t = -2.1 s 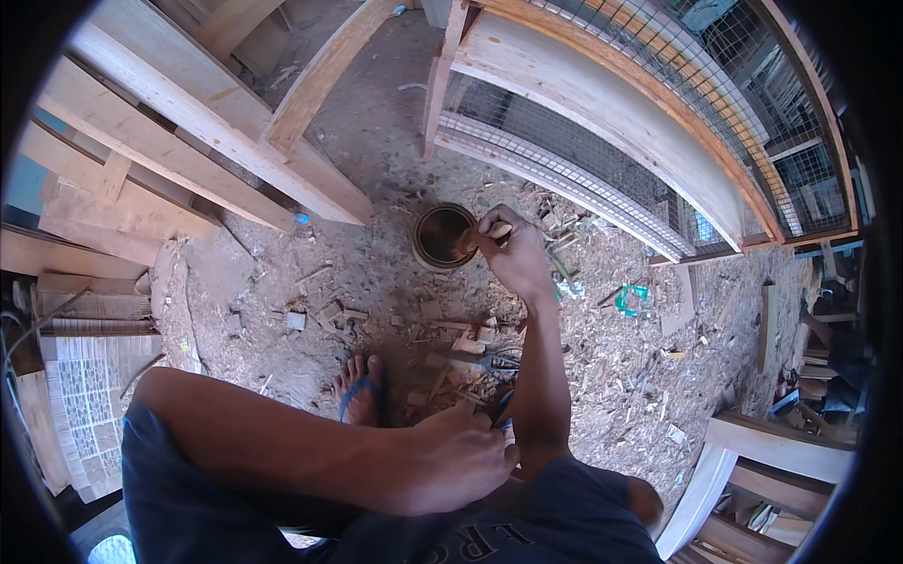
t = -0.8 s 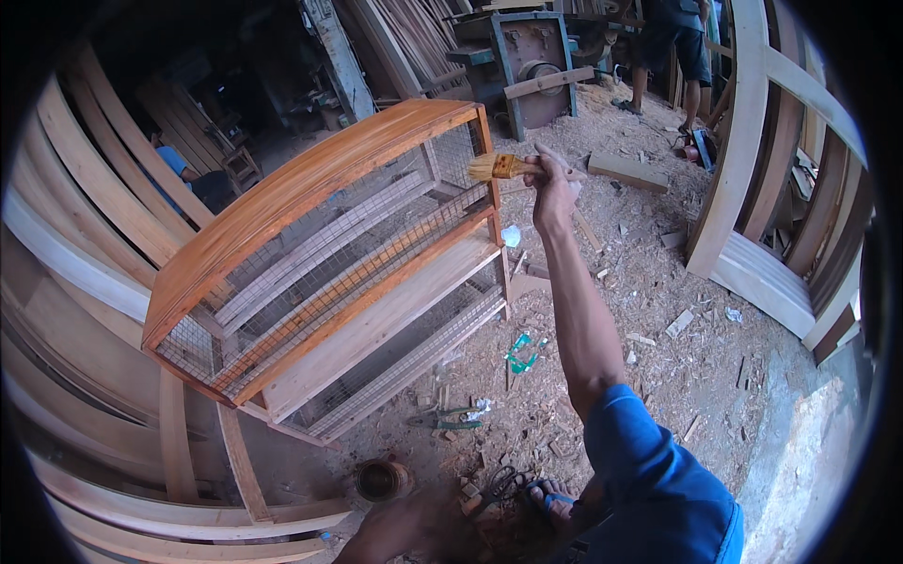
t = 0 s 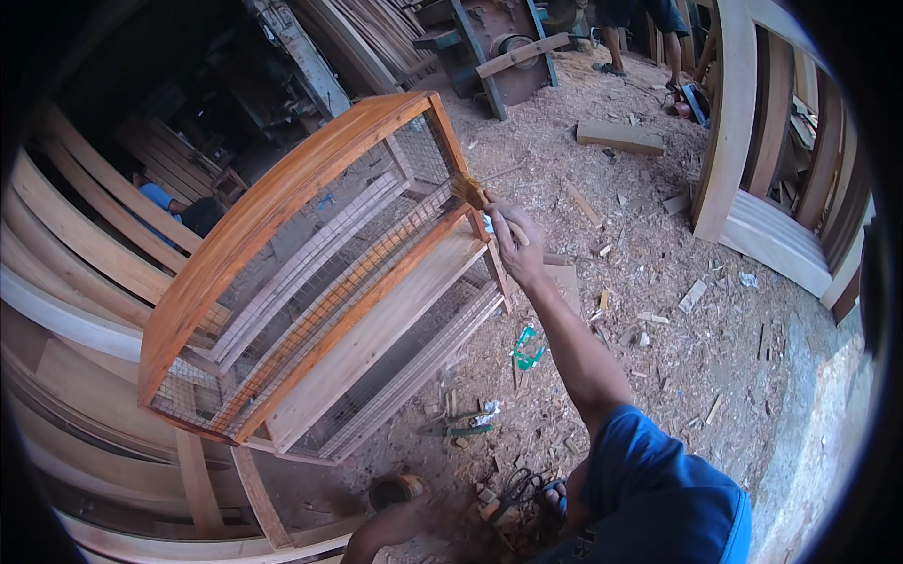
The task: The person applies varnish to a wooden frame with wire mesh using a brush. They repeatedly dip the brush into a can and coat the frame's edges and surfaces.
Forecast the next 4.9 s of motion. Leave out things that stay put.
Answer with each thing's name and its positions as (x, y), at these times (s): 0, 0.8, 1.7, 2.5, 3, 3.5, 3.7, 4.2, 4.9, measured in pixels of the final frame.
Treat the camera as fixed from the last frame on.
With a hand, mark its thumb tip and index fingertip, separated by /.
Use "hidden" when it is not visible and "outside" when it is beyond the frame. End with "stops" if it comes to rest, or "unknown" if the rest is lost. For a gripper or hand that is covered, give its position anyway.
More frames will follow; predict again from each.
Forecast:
wooden-handled paintbrush: (483, 202) (479, 203) (489, 196) (484, 193) (444, 216) (421, 236) (425, 233) (420, 236) (439, 220)
left hand: (441, 520)/(430, 498) (443, 521)/(437, 495) (440, 520)/(436, 494) (446, 519)/(441, 494) (454, 518)/(448, 493) (453, 516)/(446, 496) (452, 517)/(445, 502) (454, 515)/(449, 499) (453, 515)/(449, 495)
right hand: (493, 213)/(488, 205) (491, 209)/(490, 203) (513, 197)/(506, 197) (506, 187)/(498, 190) (468, 202)/(458, 207) (434, 224)/(429, 233) (450, 213)/(443, 216) (441, 233)/(436, 239) (455, 222)/(451, 228)

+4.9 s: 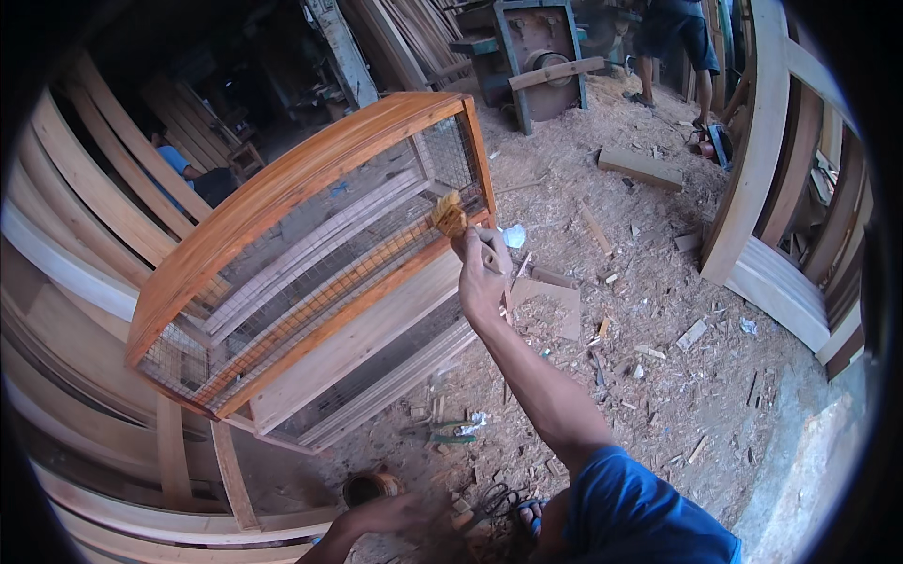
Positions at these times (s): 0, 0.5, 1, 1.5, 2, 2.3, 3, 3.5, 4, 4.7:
wooden-handled paintbrush: (456, 224) (499, 199) (482, 200) (496, 218) (479, 212) (463, 227) (404, 265) (476, 184) (513, 222) (419, 309)
left hand: (425, 521)/(424, 499) (425, 520)/(422, 500) (435, 519)/(431, 496) (436, 521)/(430, 495) (438, 520)/(432, 500) (446, 521)/(439, 500) (440, 521)/(442, 497) (435, 522)/(438, 498) (431, 524)/(428, 500) (436, 527)/(430, 502)
right hand: (471, 228)/(466, 234) (522, 192)/(513, 193) (491, 219)/(491, 212) (506, 211)/(513, 218) (481, 194)/(490, 207) (454, 210)/(463, 222) (405, 240)/(413, 260) (480, 210)/(482, 203) (518, 239)/(516, 235) (411, 314)/(418, 310)

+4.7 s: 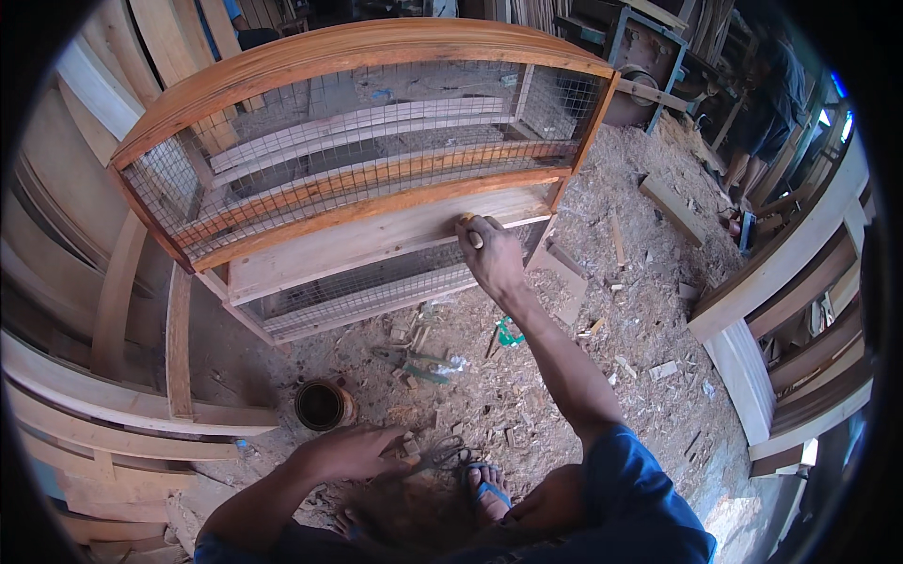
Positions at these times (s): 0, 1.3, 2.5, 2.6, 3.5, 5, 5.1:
wooden-handled paintbrush: (468, 228) (338, 400) (349, 397) (349, 395) (283, 294) (105, 193) (70, 174)
left hand: (407, 467)/(399, 437) outside/(389, 549) outside/(373, 538) outside/(376, 538) (374, 541)/(398, 508) outside outside
right hand: (459, 230)/(466, 229) (330, 400)/(337, 394) (362, 375)/(365, 382) (365, 375)/(366, 382) (310, 307)/(316, 299) (92, 190)/(98, 178) (62, 176)/(65, 161)

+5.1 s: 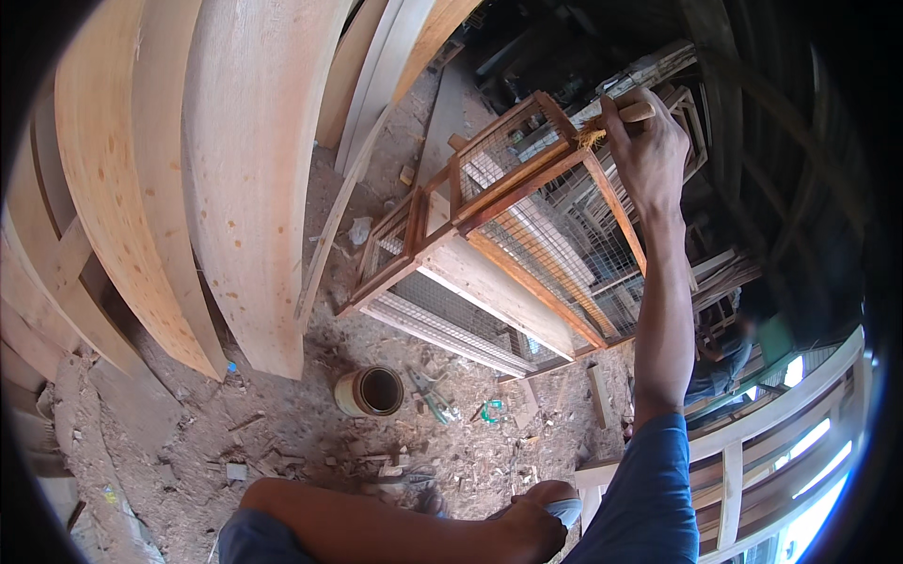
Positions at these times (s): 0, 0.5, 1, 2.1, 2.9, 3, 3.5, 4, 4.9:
wooden-handled paintbrush: (610, 124) (433, 237) (418, 258) (436, 282) (455, 256) (449, 254) (425, 267) (477, 273) (451, 263)
left hand: (523, 552)/(526, 552) (529, 547)/(523, 548) (505, 554)/(498, 549) (496, 551)/(482, 553) (493, 549)/(492, 544) (493, 549)/(492, 546) (482, 546)/(475, 548) (494, 544)/(492, 535) (466, 500)/(455, 468)
right hand: (603, 103)/(620, 116) (406, 263)/(397, 249) (388, 292)/(385, 282) (436, 291)/(439, 287) (448, 259)/(452, 256) (438, 260)/(442, 255) (400, 288)/(409, 276) (478, 272)/(465, 272) (465, 267)/(446, 254)

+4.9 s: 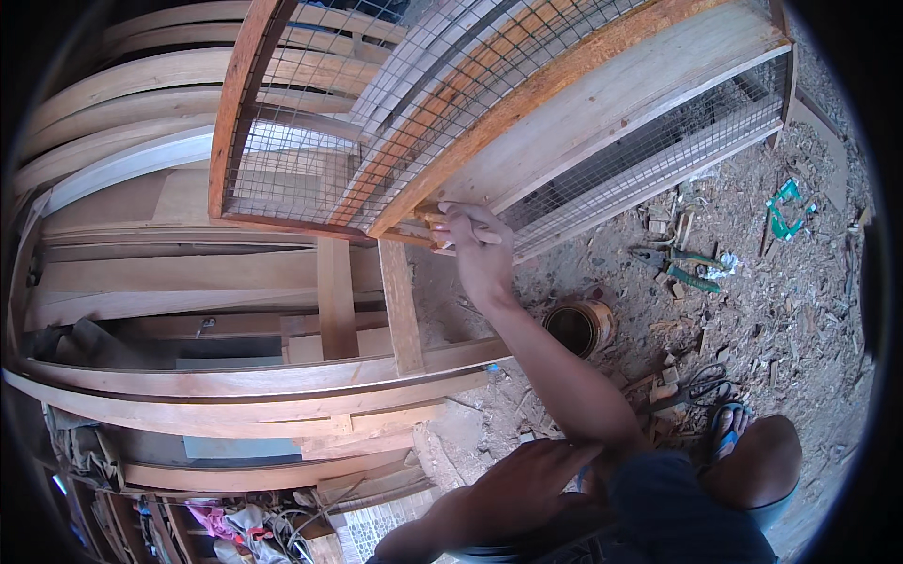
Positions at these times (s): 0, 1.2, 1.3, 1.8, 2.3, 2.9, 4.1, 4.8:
wooden-handled paintbrush: (443, 219) (440, 235) (444, 241) (439, 235) (428, 243) (444, 233) (541, 207) (517, 195)
left hand: (576, 495)/(593, 444) (586, 485)/(586, 462) (585, 484)/(588, 461) (589, 492)/(588, 464) (598, 488)/(596, 461) (630, 523)/(649, 503) (609, 547)/(641, 529) (601, 535)/(634, 505)
right hand: (449, 207)/(442, 207) (438, 230)/(450, 240) (448, 218)/(453, 235) (442, 195)/(451, 220) (439, 239)/(448, 237) (436, 225)/(456, 223) (560, 229)/(551, 219) (521, 217)/(523, 204)

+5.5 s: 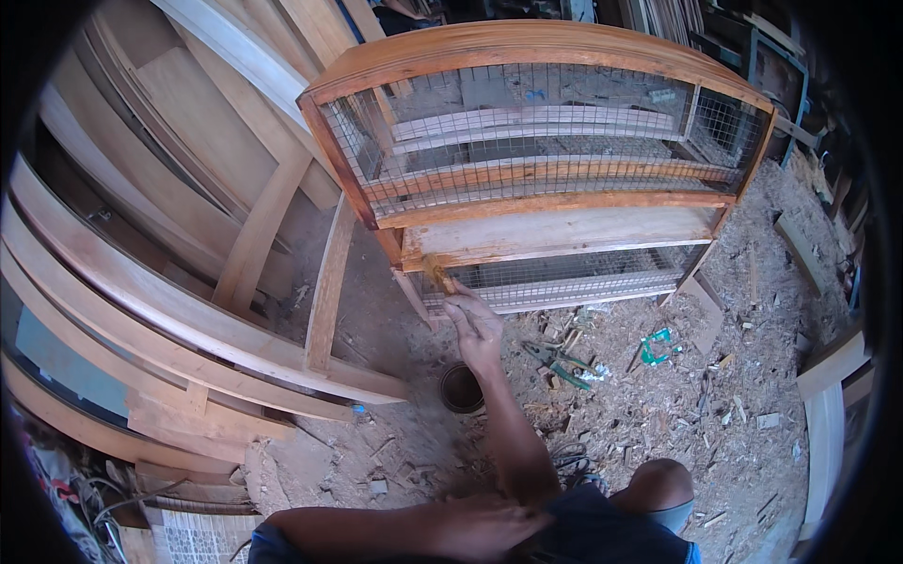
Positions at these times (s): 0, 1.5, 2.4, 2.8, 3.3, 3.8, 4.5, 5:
wooden-handled paintbrush: (444, 283) (459, 295) (414, 284) (491, 277) (483, 270) (510, 254) (513, 253) (509, 290)
left hand: (517, 545)/(538, 519) (523, 559)/(537, 538) (532, 563)/(568, 535) (527, 556)/(557, 530) (519, 550)/(561, 521) (525, 547)/(568, 512) (526, 550)/(549, 534) (530, 549)/(557, 528)
right hand: (445, 309)/(447, 301) (460, 347)/(445, 334) (420, 329)/(414, 323) (500, 278)/(496, 273) (497, 282)/(480, 276) (528, 265)/(512, 263) (528, 262)/(513, 258) (512, 339)/(501, 326)

